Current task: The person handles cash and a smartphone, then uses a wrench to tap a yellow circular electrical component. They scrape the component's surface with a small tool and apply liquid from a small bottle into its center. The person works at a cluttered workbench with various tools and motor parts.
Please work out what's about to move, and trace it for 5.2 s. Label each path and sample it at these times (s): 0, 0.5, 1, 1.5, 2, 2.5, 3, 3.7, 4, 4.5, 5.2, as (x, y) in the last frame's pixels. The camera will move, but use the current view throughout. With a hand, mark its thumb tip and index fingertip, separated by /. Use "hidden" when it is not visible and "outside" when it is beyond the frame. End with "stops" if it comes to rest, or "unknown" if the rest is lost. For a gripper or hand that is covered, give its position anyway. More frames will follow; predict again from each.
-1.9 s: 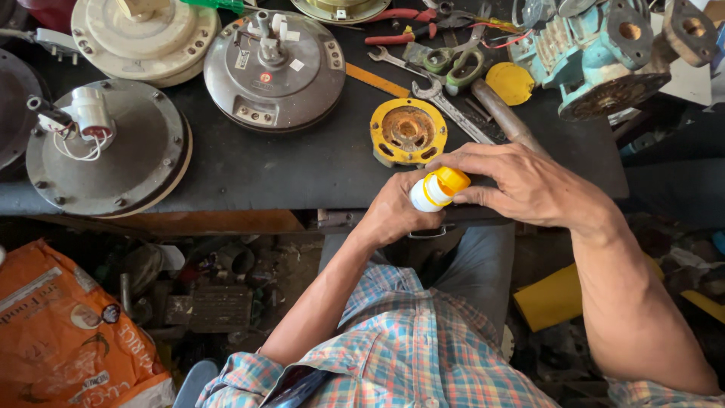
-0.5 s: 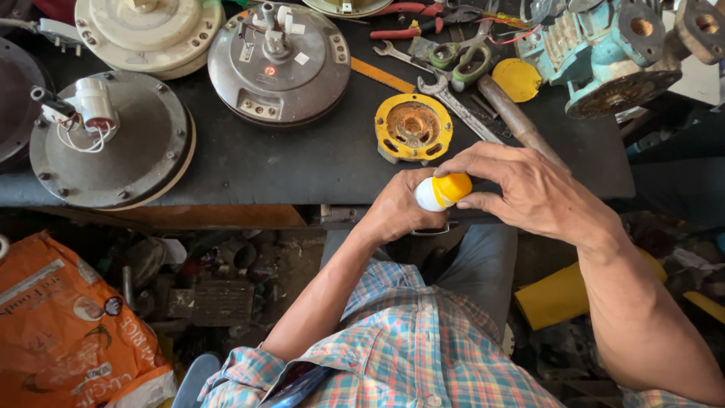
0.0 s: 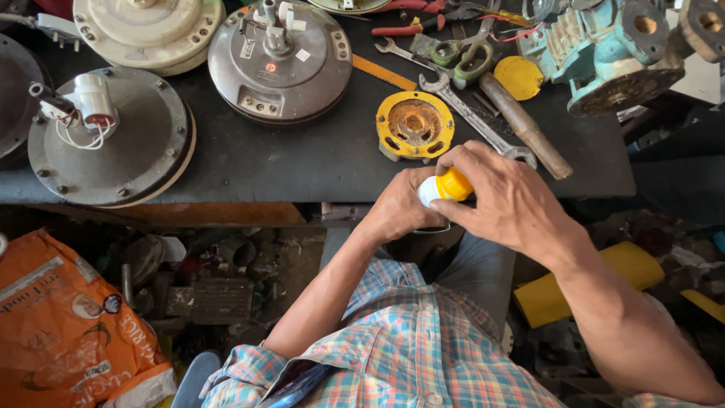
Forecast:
small white plastic bottle: (432, 192) (433, 192) (435, 194) (437, 193) (436, 190) (429, 183) (424, 182) (396, 199) stops
yellow bottle cap with applicator: (454, 184) (451, 186) (459, 183) (472, 179) (477, 179) (479, 165) (472, 159) (469, 147) (468, 152) (473, 136) (441, 143)
left hand: (446, 222)/(451, 193) (450, 218)/(452, 192) (445, 222)/(451, 196) (458, 224)/(455, 186) (463, 221)/(454, 182) (459, 208)/(443, 178) (455, 204)/(438, 174) (428, 218)/(409, 194) stops
right hand: (434, 205)/(449, 166) (451, 206)/(444, 168) (462, 202)/(441, 170) (473, 202)/(458, 161) (470, 204)/(466, 162) (478, 188)/(473, 147) (474, 172)/(468, 140) (455, 163)/(464, 127) (457, 169)/(464, 134) (463, 155)/(474, 121) (432, 163)/(434, 125)

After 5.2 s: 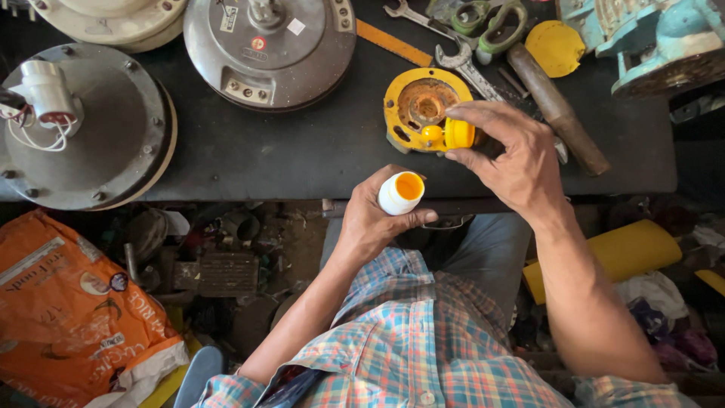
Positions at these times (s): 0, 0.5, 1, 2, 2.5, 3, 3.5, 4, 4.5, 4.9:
small white plastic bottle: (400, 194) (400, 195) (396, 196) (353, 199) stops
yellow bottle cap with applicator: (459, 133) (436, 133) (431, 155) (432, 118) (425, 101) (418, 90) (422, 83) (432, 81) (446, 86) (437, 81)
left hand: (436, 217)/(415, 191) (436, 219)/(414, 191) (431, 219)/(409, 193) (392, 219)/(371, 189) stops
right hand: (447, 156)/(452, 112) (434, 158)/(428, 114) (430, 166)/(425, 136) (420, 142)/(424, 97) (419, 125)/(419, 81) (415, 111)/(408, 72) (415, 105)/(415, 68) (423, 99)/(425, 66) (442, 104)/(440, 70) (432, 102)/(429, 65)

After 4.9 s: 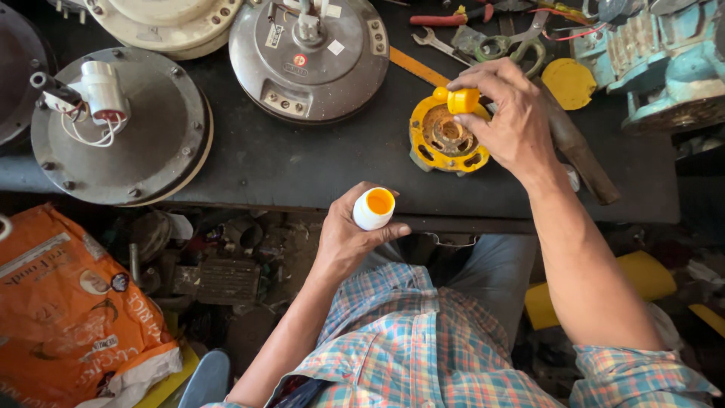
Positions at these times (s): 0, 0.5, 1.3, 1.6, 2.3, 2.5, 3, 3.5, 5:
yellow bottle cap with applicator: (462, 101) (459, 98) (486, 100) (511, 115) (510, 118) (517, 128) (515, 156) (503, 143) (510, 157)
right hand: (456, 121)/(457, 85) (457, 118)/(457, 84) (488, 117)/(486, 92) (508, 131)/(508, 106) (510, 134)/(516, 113) (514, 145)/(519, 130) (510, 172)/(513, 157) (496, 161)/(509, 128) (506, 171)/(510, 139)

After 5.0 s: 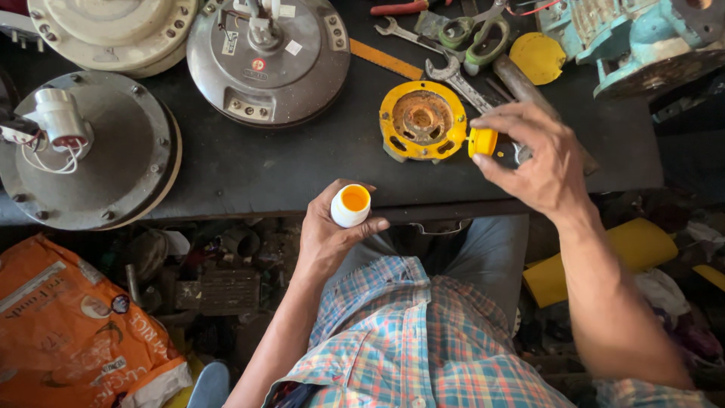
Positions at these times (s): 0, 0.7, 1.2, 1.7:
yellow bottle cap with applicator: (483, 142) (472, 172) (446, 174) (464, 172)
right hand: (481, 156)/(480, 124) (468, 184)/(474, 154) (440, 189)/(439, 164) (458, 187)/(465, 155)

